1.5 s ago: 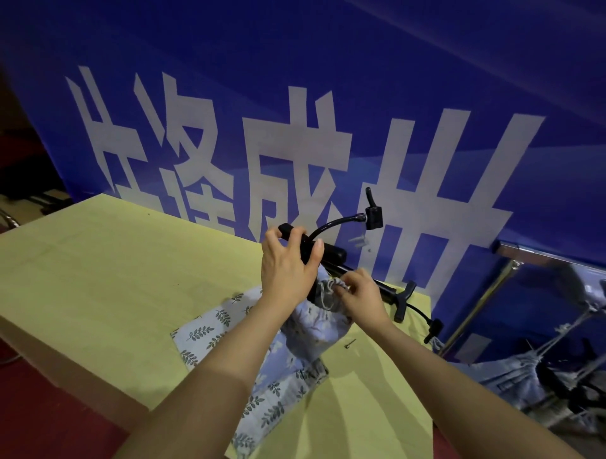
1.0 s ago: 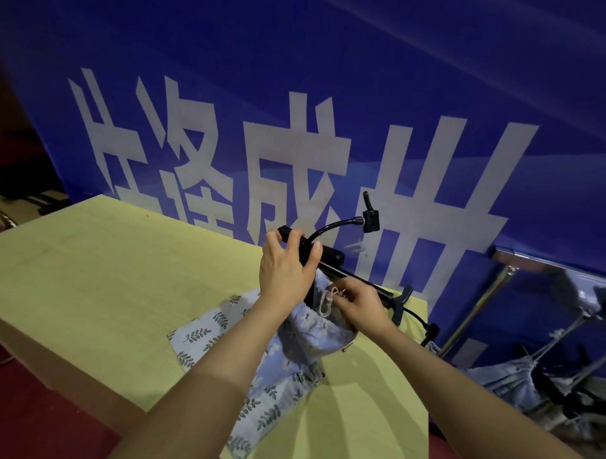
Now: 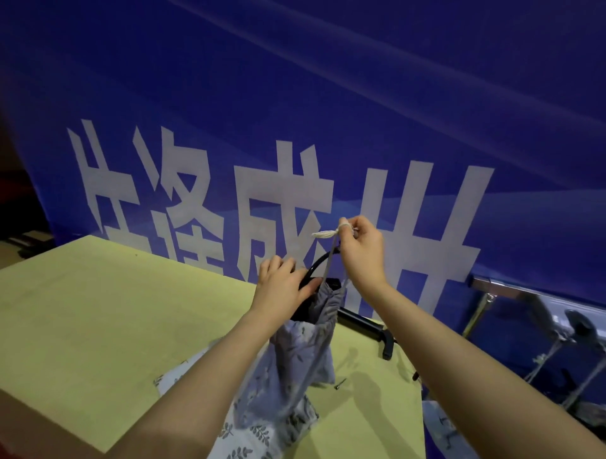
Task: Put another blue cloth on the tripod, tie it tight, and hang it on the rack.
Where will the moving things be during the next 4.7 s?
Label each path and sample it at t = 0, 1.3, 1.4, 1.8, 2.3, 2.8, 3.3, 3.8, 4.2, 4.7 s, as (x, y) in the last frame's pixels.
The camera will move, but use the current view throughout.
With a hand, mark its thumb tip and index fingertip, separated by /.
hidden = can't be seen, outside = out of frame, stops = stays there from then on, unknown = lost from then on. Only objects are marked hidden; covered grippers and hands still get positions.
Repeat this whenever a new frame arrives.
blue floral drawstring bag: (289, 364) (294, 367) (301, 360) (370, 350) (504, 449) outside outside outside outside outside
black hand pump (tripod): (308, 298) (311, 272) (324, 263) (423, 248) outside outside outside outside outside outside
left hand: (318, 277)/(300, 281) (322, 282)/(315, 284) (331, 271)/(323, 272) (419, 254)/(408, 256) outside outside outside outside outside outside
right hand: (343, 217)/(337, 230) (354, 199)/(344, 204) (369, 187)/(358, 193) (486, 170)/(470, 180) outside outside outside outside outside outside

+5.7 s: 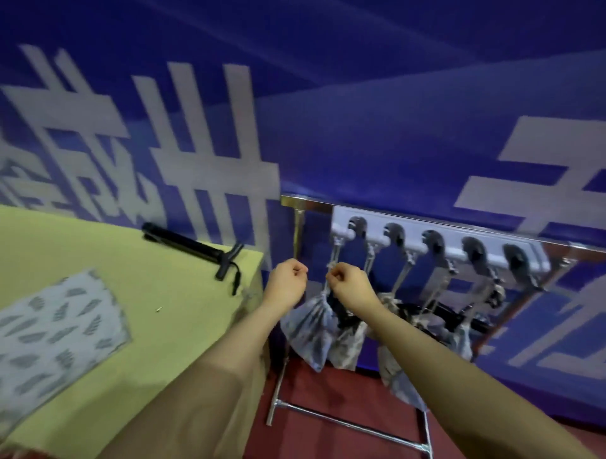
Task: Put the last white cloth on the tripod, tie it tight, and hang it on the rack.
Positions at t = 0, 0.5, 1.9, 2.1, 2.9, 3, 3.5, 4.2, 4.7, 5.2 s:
white leaf-print drawstring bag: (52, 341) (52, 341) (46, 311) (47, 311) (55, 296) (55, 290) (71, 286) (99, 281) (87, 287) (78, 291)
black hand pump (tripod): (189, 246) (189, 246) (189, 246) (189, 246) (189, 246) (189, 246) (189, 246) (211, 270) (205, 257) (197, 255)
small metal inflation needle: (160, 309) (160, 309) hidden (160, 304) (123, 273) (123, 271) hidden hidden hidden hidden
left hand: (298, 274)/(305, 276) (114, 309)/(127, 308) (81, 298)/(116, 280) (89, 296)/(116, 277) (98, 275)/(122, 245) (95, 266)/(117, 233) (94, 252)/(108, 220) (131, 251)/(139, 230) (114, 264)/(126, 238) (91, 263)/(93, 229)
right hand: (329, 276)/(327, 282) (153, 299)/(148, 305) (135, 300)/(137, 301) (161, 304)/(159, 295) (122, 269)/(129, 271) (124, 266)/(131, 264) (129, 242)/(126, 239) (179, 258)/(194, 249) (162, 249)/(174, 241) (142, 260)/(151, 246)

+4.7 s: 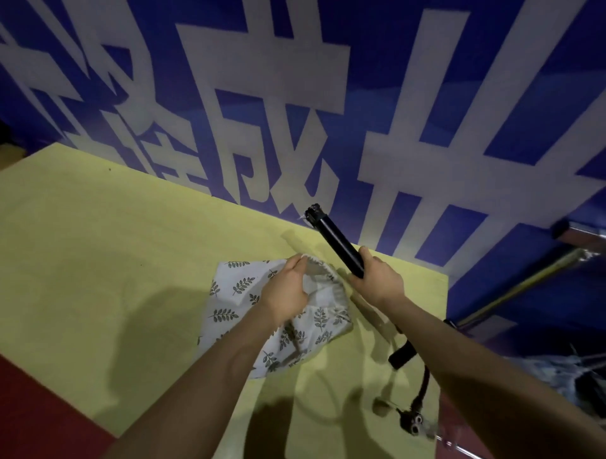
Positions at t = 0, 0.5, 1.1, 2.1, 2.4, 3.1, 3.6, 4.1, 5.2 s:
white leaf-print drawstring bag: (270, 317) (269, 328) (258, 349) (257, 349) (267, 351) (286, 351) (278, 370) (292, 352) (298, 376)
black hand pump (tripod): (358, 265) (376, 297) (350, 333) (322, 258) (312, 248) (324, 257) (312, 286) (305, 278) (309, 290)
left hand: (299, 289)/(305, 252) (285, 293)/(281, 245) (277, 303)/(296, 248) (305, 277)/(286, 265) (303, 274)/(284, 266) (301, 284)/(291, 242) (306, 266)/(285, 216) (298, 235)/(283, 214) (312, 254)/(301, 236)
right hand: (346, 270)/(359, 260) (365, 309)/(373, 288) (353, 337)/(350, 318) (339, 302)/(346, 289) (340, 303)/(334, 305) (316, 249)/(327, 239) (299, 290)/(311, 280) (325, 292)/(325, 278) (344, 302)/(341, 279)

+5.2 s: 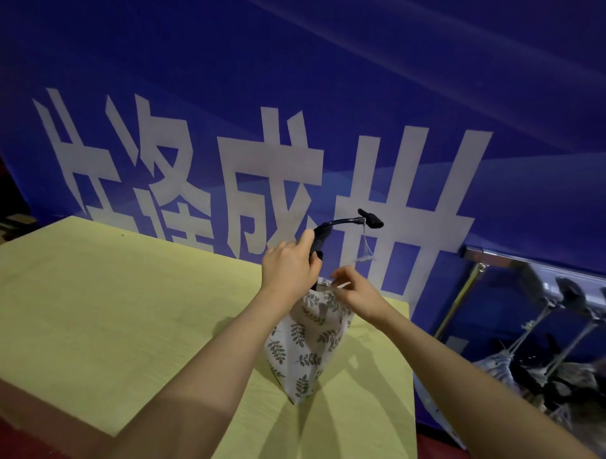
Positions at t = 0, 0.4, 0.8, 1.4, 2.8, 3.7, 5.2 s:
white leaf-print drawstring bag: (307, 339) (307, 341) (303, 332) (297, 341) (334, 334) (347, 342) outside
black hand pump (tripod): (315, 260) (320, 265) (319, 257) (313, 266) (320, 243) (351, 260) outside
left hand: (314, 247)/(307, 238) (318, 251)/(310, 242) (316, 247)/(309, 243) (308, 253)/(296, 236) (313, 241)/(317, 231) (343, 267)/(349, 262) outside
right hand: (333, 289)/(330, 276) (347, 295)/(340, 294) (338, 281)/(330, 282) (320, 286)/(315, 271) (338, 154)/(340, 187) (361, 159)/(362, 185) outside

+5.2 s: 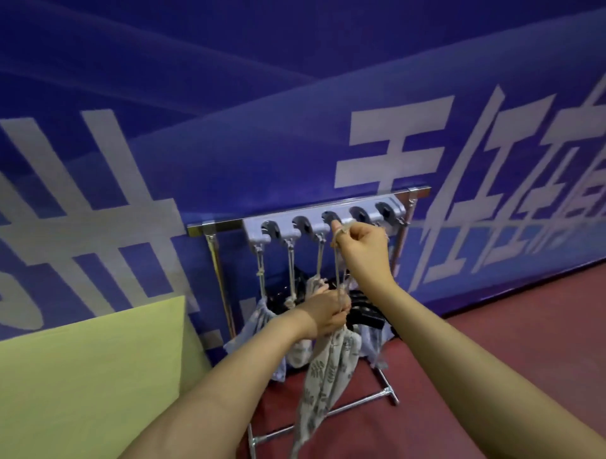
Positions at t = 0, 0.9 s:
white leaf-print drawstring bag: (327, 379) (451, 319)
black hand pump (tripod): (350, 314) (446, 277)
left hand: (338, 308)/(336, 320) (449, 277)/(435, 271)
right hand: (335, 218)/(340, 251) (452, 238)/(442, 238)

